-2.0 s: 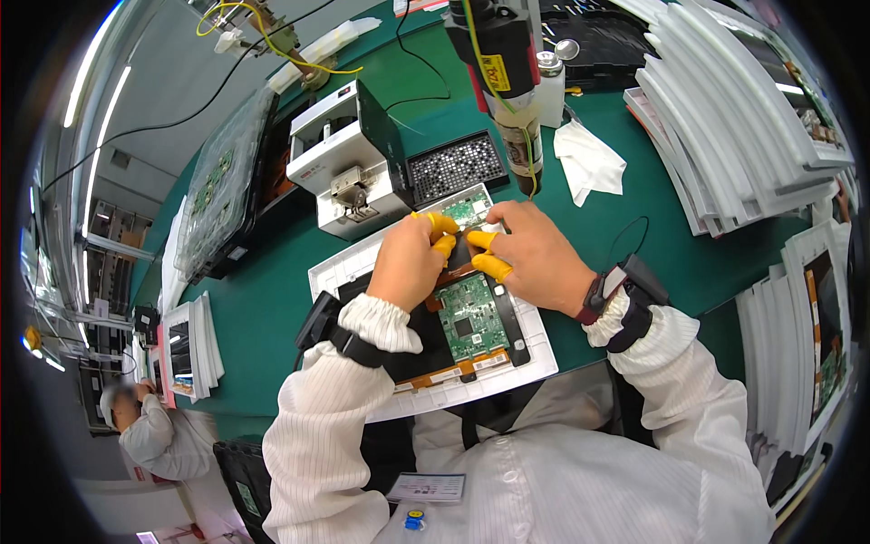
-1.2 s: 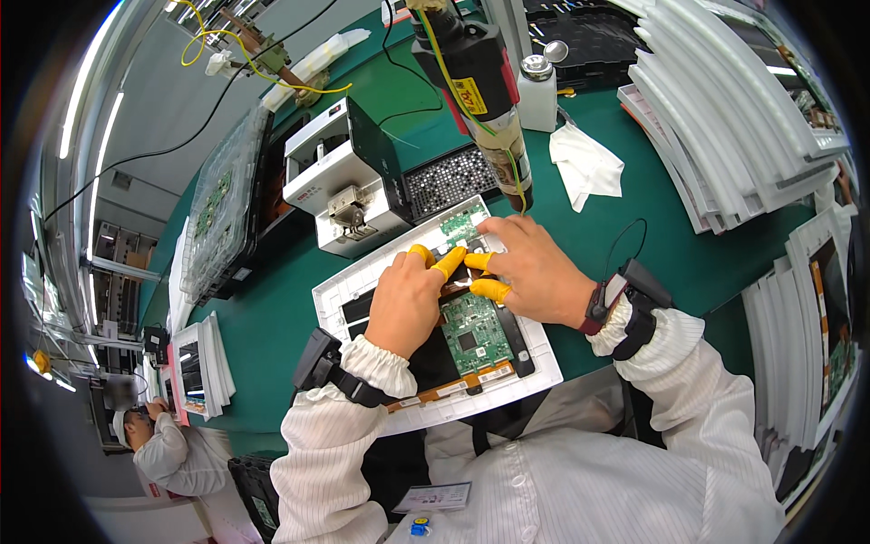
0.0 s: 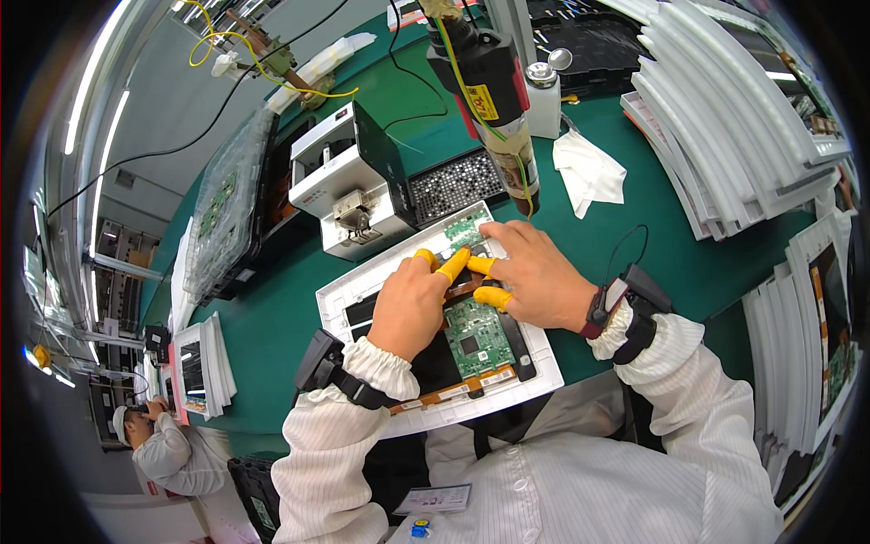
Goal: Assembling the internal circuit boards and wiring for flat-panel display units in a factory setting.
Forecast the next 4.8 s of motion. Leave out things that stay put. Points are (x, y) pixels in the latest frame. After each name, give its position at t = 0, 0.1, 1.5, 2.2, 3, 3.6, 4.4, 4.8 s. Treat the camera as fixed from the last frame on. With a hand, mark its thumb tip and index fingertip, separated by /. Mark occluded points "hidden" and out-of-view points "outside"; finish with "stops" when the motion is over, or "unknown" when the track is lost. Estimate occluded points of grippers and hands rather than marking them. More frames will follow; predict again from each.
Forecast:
white display unit with green circuit boards: (439, 322) (439, 322) (439, 322) (439, 322) (439, 322) (439, 322) (427, 339) (450, 373)
left hand: (439, 293)/(440, 286) (441, 295)/(442, 288) (448, 292)/(459, 275) (443, 294)/(451, 284) (438, 300)/(448, 283) (320, 396)/(310, 362) (331, 380)/(352, 372) (330, 428)/(347, 421)
right hand: (495, 291)/(493, 275) (498, 288)/(494, 277) (497, 279)/(488, 248) (491, 265)/(475, 243) (495, 262)/(476, 244) (562, 314)/(559, 281) (514, 317)/(528, 291) (563, 367)/(544, 353)

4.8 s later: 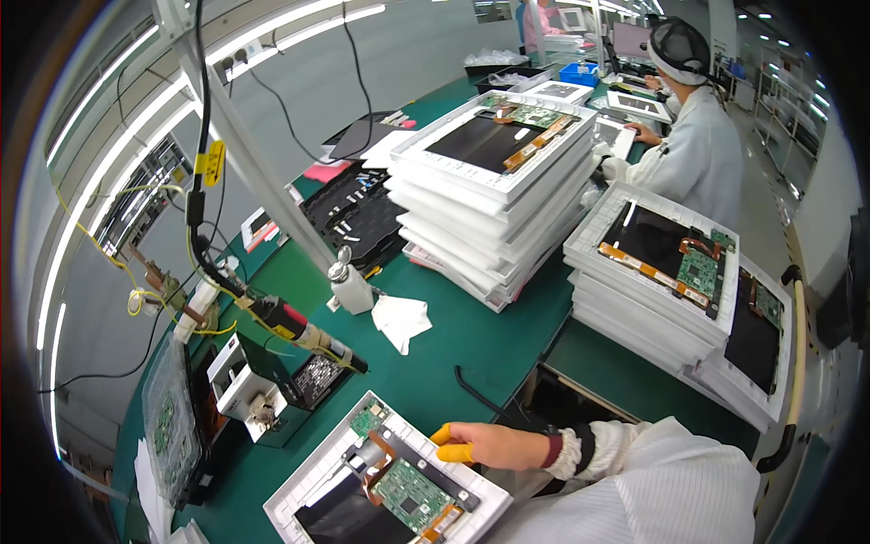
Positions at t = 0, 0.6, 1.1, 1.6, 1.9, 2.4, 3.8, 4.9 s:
white display unit with green circuit boards: (381, 496) (482, 436) (513, 316) (538, 260) (537, 154) (491, 101) (489, 110) (483, 126)
left hand: outside (322, 507)/(342, 489) (385, 453)/(415, 413) (446, 401)/(473, 348) (461, 400)/(469, 358) (419, 493)/(408, 467) (374, 514)/(357, 495) (367, 516)/(357, 497)
right hand: (438, 451)/(428, 450) (613, 364)/(569, 355) (678, 424)/(618, 324) (662, 376)/(645, 301) (663, 213)/(643, 187) (560, 100)/(551, 103) (561, 116)/(550, 115) (555, 124)/(564, 133)

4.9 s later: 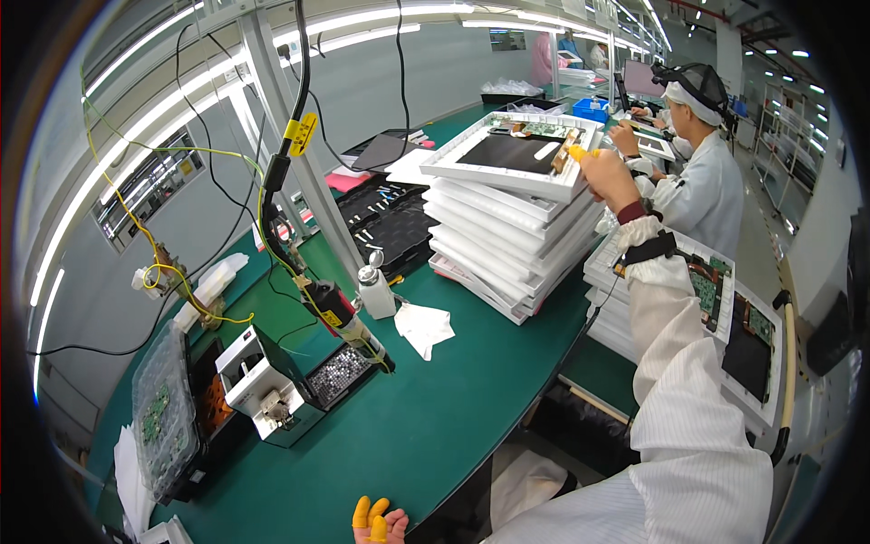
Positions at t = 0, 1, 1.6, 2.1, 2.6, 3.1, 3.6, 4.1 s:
left hand: (380, 519)/(367, 500) (330, 530)/(318, 518) (320, 530)/(315, 522) (330, 517)/(317, 510) unknown
right hand: (582, 155)/(587, 163) (425, 467)/(439, 459) (434, 457)/(434, 451) (442, 440)/(451, 439) (453, 445)/(450, 441) (450, 442)/(446, 436) (461, 433)/(457, 426) (456, 440)/(453, 435)

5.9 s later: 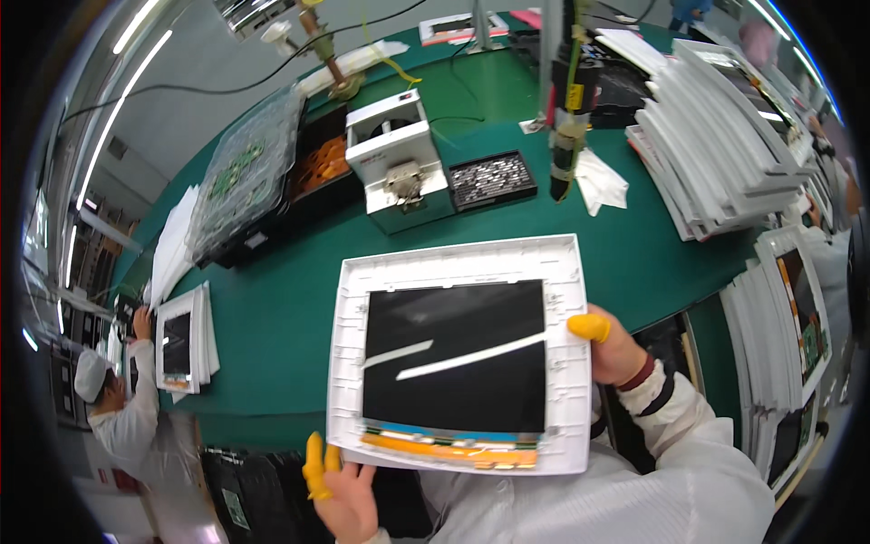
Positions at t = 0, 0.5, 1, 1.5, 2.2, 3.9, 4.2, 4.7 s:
white display unit with blue and orange strip: (457, 356) (454, 333) (464, 311) (462, 311) (465, 314) (466, 308) stops
left hand: (306, 466)/(315, 441) (383, 434)/(357, 409) (400, 409)/(374, 380) (390, 396)/(367, 371) (380, 396)/(364, 376) (374, 371)/(361, 358) stops
right hand: (572, 316)/(546, 314) (549, 288)/(533, 279) (561, 274)/(552, 260) (579, 301)/(574, 271) (581, 311)/(571, 282) (570, 309)/(565, 291) (622, 184)/(623, 175) (533, 202)/(529, 188)

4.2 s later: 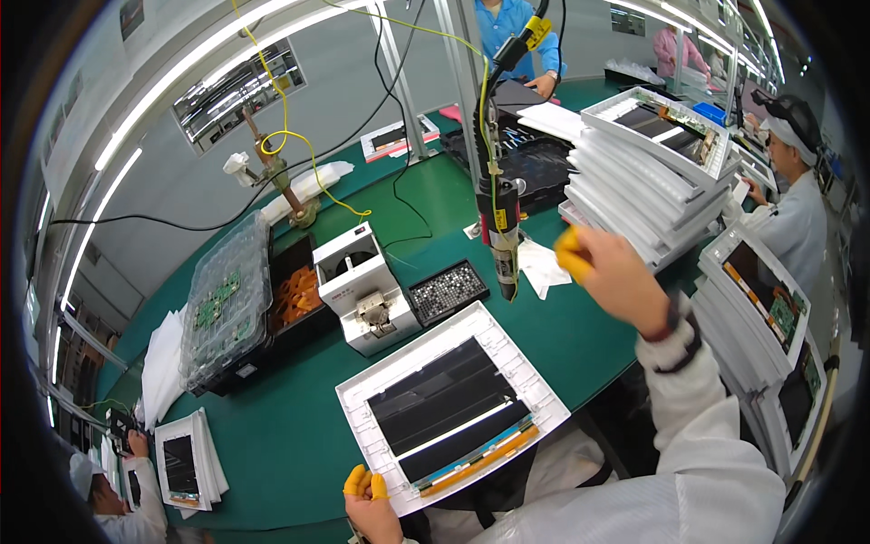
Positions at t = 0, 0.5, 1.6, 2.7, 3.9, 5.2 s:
small black screw tray: (447, 292) (455, 289) (457, 263) (455, 276) stops
right hand: (564, 268)/(563, 260) (495, 298)/(489, 286) (497, 268)/(494, 261) (490, 289)/(486, 269) (494, 285)/(490, 273) (556, 390)/(549, 371)

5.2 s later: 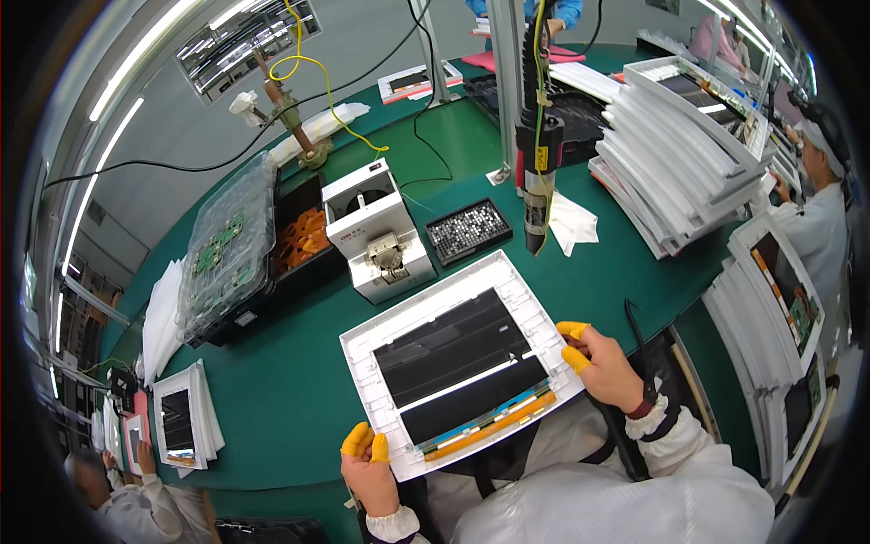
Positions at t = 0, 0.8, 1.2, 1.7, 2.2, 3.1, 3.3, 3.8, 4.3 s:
right hand: (570, 356)/(564, 334) (571, 351)/(564, 330) (572, 352)/(566, 329) (584, 336)/(577, 320) (584, 340)/(578, 334) (570, 350)/(574, 339) (567, 351)/(573, 341) stops

